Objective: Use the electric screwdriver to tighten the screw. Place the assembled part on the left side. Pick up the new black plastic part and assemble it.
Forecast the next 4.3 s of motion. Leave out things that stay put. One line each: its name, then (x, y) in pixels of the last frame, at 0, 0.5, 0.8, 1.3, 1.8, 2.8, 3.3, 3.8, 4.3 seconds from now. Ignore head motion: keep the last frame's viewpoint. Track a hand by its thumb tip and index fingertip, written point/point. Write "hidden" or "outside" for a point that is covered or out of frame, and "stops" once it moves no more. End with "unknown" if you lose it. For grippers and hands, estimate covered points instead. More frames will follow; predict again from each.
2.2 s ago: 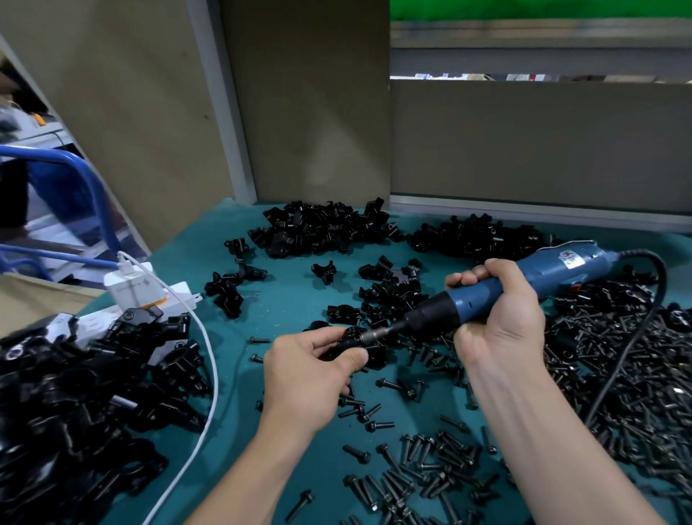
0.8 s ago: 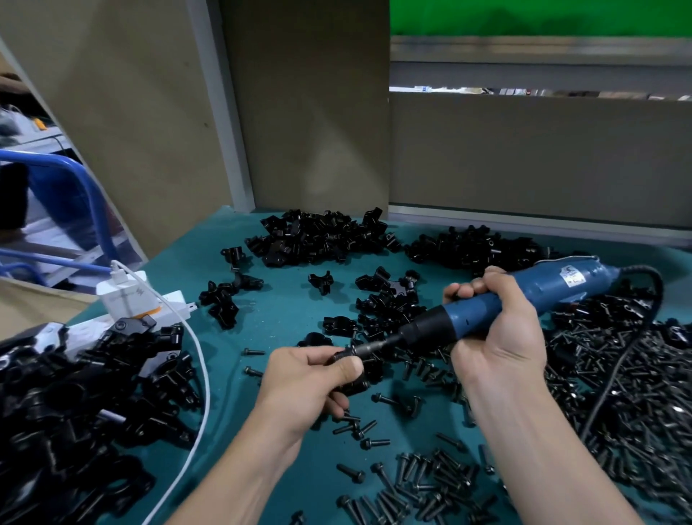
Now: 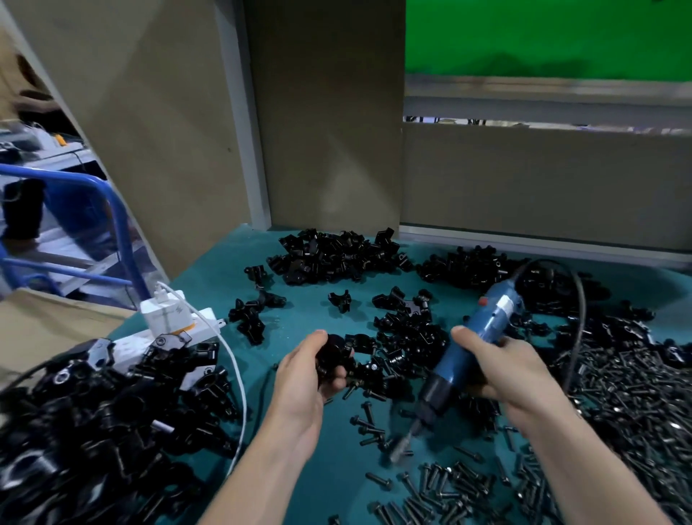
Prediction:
blue electric screwdriver: (465, 352) (457, 382) (452, 404) stops
black clamp assembly with screws: (330, 357) (305, 314) (186, 333) (130, 367) hidden hidden hidden hidden hidden
black plastic clamp body: (341, 301) (341, 301) (341, 301) (341, 301) (334, 299) (352, 291) (380, 338) (362, 334) (360, 336)
left hand: (323, 335)/(333, 345) (292, 287)/(315, 293) (190, 313)/(188, 297) (80, 368)/(84, 356) (319, 317)/(294, 286) (355, 302)/(358, 272) (371, 330)/(390, 326) (353, 322)/(368, 320) (351, 324)/(365, 321)
right hand: (450, 333)/(461, 347) (399, 336)/(407, 339) (180, 335)/(168, 333) (181, 363)/(163, 344) (331, 305)/(330, 271) (355, 308)/(362, 292) (427, 333)/(419, 335) (465, 286)/(462, 257) (454, 297)/(447, 292)

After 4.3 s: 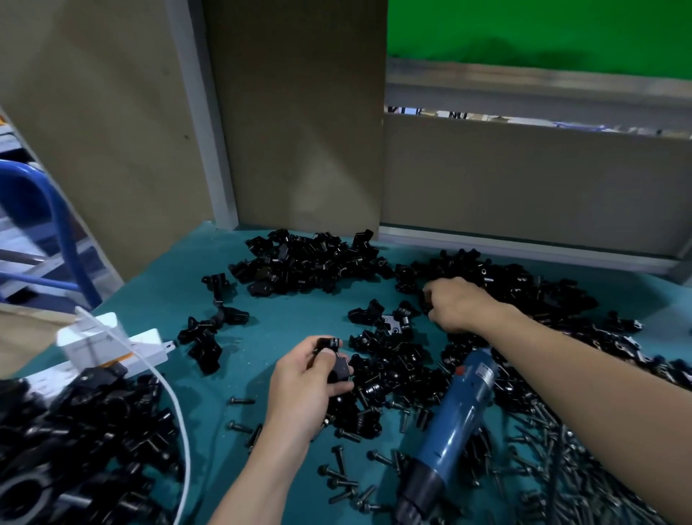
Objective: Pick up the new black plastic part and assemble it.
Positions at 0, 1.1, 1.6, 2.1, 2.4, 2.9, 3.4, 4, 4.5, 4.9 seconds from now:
black plastic clamp body: (333, 362) (361, 399) (369, 388) (364, 397) (366, 394) (359, 393) (367, 398) (381, 387) (376, 373) (380, 374)
black plastic clamp cap: (428, 300) (377, 390) (379, 373) (376, 388) (378, 384) (370, 386) (377, 391) (391, 380) (384, 370) (386, 367)
left hand: (323, 348)/(339, 344) (364, 408)/(385, 395) (366, 398)/(378, 369) (364, 419)/(385, 345) (355, 417)/(386, 353) (349, 411)/(372, 356) (347, 423)/(382, 348) (383, 386)/(368, 337) (364, 369)/(372, 357) (374, 375)/(369, 337)
right hand: (438, 311)/(431, 303) (371, 373)/(360, 366) (380, 374)/(377, 354) (366, 403)/(353, 385) (367, 406)/(362, 387) (368, 415)/(351, 373) (381, 414)/(361, 381) (388, 392)/(391, 383) (373, 393)/(372, 372) (381, 368)/(384, 355)

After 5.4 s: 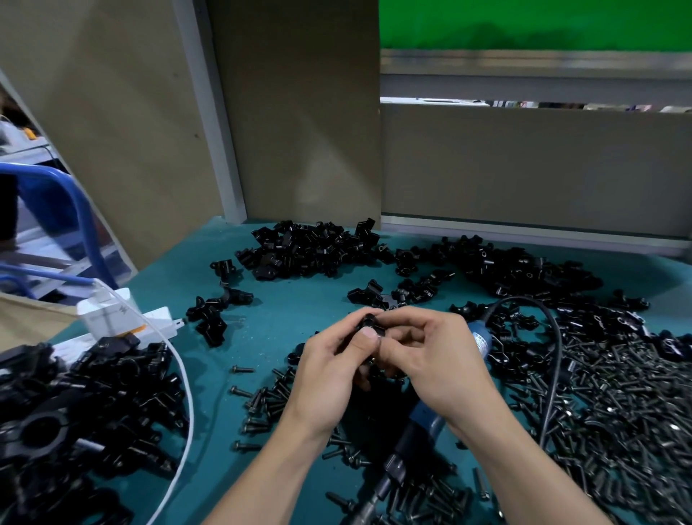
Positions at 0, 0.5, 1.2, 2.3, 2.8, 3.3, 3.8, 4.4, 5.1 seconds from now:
black plastic clamp body: (369, 329) (332, 325) (322, 332) (337, 334) (351, 333) (353, 331) (357, 334) stops
black plastic clamp cap: (376, 329) (341, 329) (330, 336) (347, 337) (359, 335) (362, 332) (365, 333) stops
left hand: (377, 325)/(387, 308) (335, 315)/(345, 309) (318, 318)/(324, 317) (341, 326)/(351, 311) (362, 330)/(360, 309) (365, 339)/(358, 310) (374, 347)/(369, 307) (367, 346)/(364, 300) (382, 348)/(381, 314)
right hand: (369, 342)/(373, 323) (370, 342)/(378, 346) (360, 432)/(348, 437) (376, 340)/(377, 341) (373, 339)/(378, 342) (369, 339)/(375, 347) (373, 339)/(374, 333) (383, 324)/(382, 362) (379, 318)/(389, 363)

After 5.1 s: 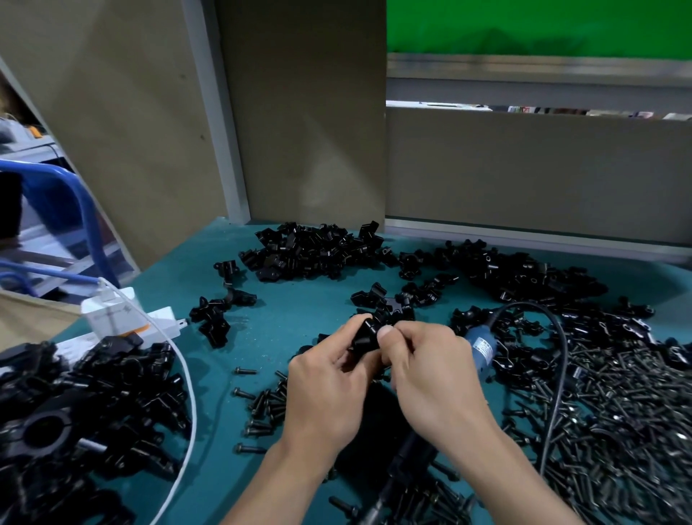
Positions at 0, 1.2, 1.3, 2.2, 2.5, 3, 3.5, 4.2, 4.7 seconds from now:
black plastic clamp body: (367, 337) (375, 333) (375, 333) (372, 334) (374, 332) (385, 339) (383, 335) (394, 338) (403, 342)
black plastic clamp cap: (375, 334) (383, 330) (384, 329) (379, 332) (383, 329) (396, 339) (393, 335) (406, 341) (415, 344)
left hand: (387, 352)/(387, 317) (375, 341)/(373, 309) (371, 343)/(371, 313) (370, 346)/(362, 324) (368, 345)/(363, 321) (376, 353)/(371, 324) (372, 345)/(372, 318) (379, 338)/(388, 320) (405, 353)/(390, 318)
right hand: (385, 322)/(394, 367) (390, 326)/(391, 344) (391, 326)/(393, 345) (384, 341)/(387, 347) (392, 326)/(385, 348) (405, 310)/(425, 362) (397, 313)/(390, 335) (409, 314)/(400, 330) (409, 313)/(402, 330)

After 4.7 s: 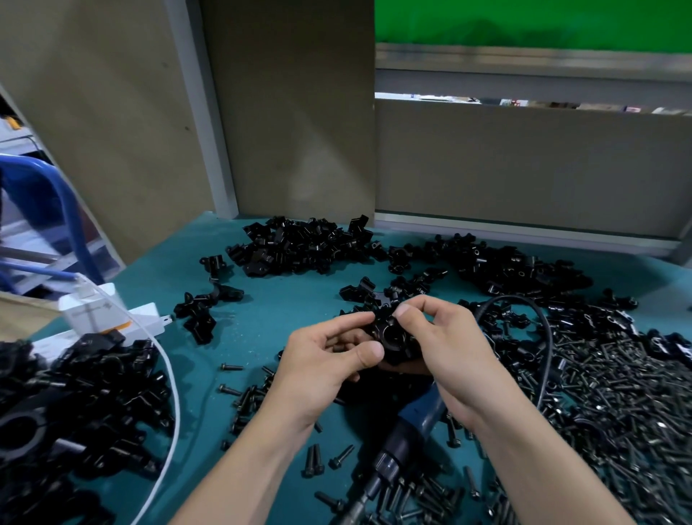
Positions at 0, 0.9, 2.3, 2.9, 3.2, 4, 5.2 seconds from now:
black plastic clamp body: (389, 336) (382, 341) (382, 324) (368, 326) (371, 325) (368, 332) (364, 332)
black plastic clamp cap: (401, 338) (400, 340) (396, 323) (379, 320) (384, 325) (399, 309) (375, 332)
left hand: (391, 346)/(377, 312) (368, 356)/(387, 333) (378, 341)/(377, 323) (358, 319)/(364, 317) (364, 326)/(364, 315) (350, 326)/(373, 320) (378, 348)/(386, 336)
right hand: (396, 306)/(389, 324) (395, 303)/(393, 323) (403, 303)/(395, 316) (376, 334)/(389, 337) (387, 338)/(402, 345) (398, 312)/(406, 307) (381, 324)/(385, 323)

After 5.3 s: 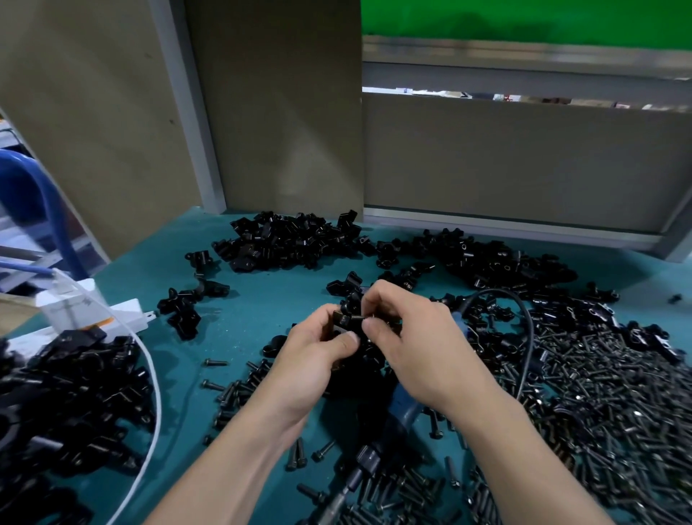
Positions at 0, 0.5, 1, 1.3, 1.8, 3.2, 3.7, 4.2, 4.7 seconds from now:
dark metal screw: (356, 317) (370, 306) hidden hidden hidden hidden hidden hidden hidden
left hand: (358, 335)/(372, 325) (335, 333)/(366, 320) (348, 336)/(364, 327) (349, 332)/(363, 317) (338, 321)/(366, 326) (354, 333)/(349, 298) (357, 326)/(352, 293) (356, 333)/(351, 302) (365, 329)/(348, 301)
right hand: (365, 318)/(366, 319) (369, 316)/(373, 309) (366, 320)/(359, 313) (372, 314)/(364, 307) (368, 318)/(358, 310) (359, 322)/(359, 325) (364, 325)/(363, 326) (354, 319)/(359, 336) (355, 320)/(362, 339)

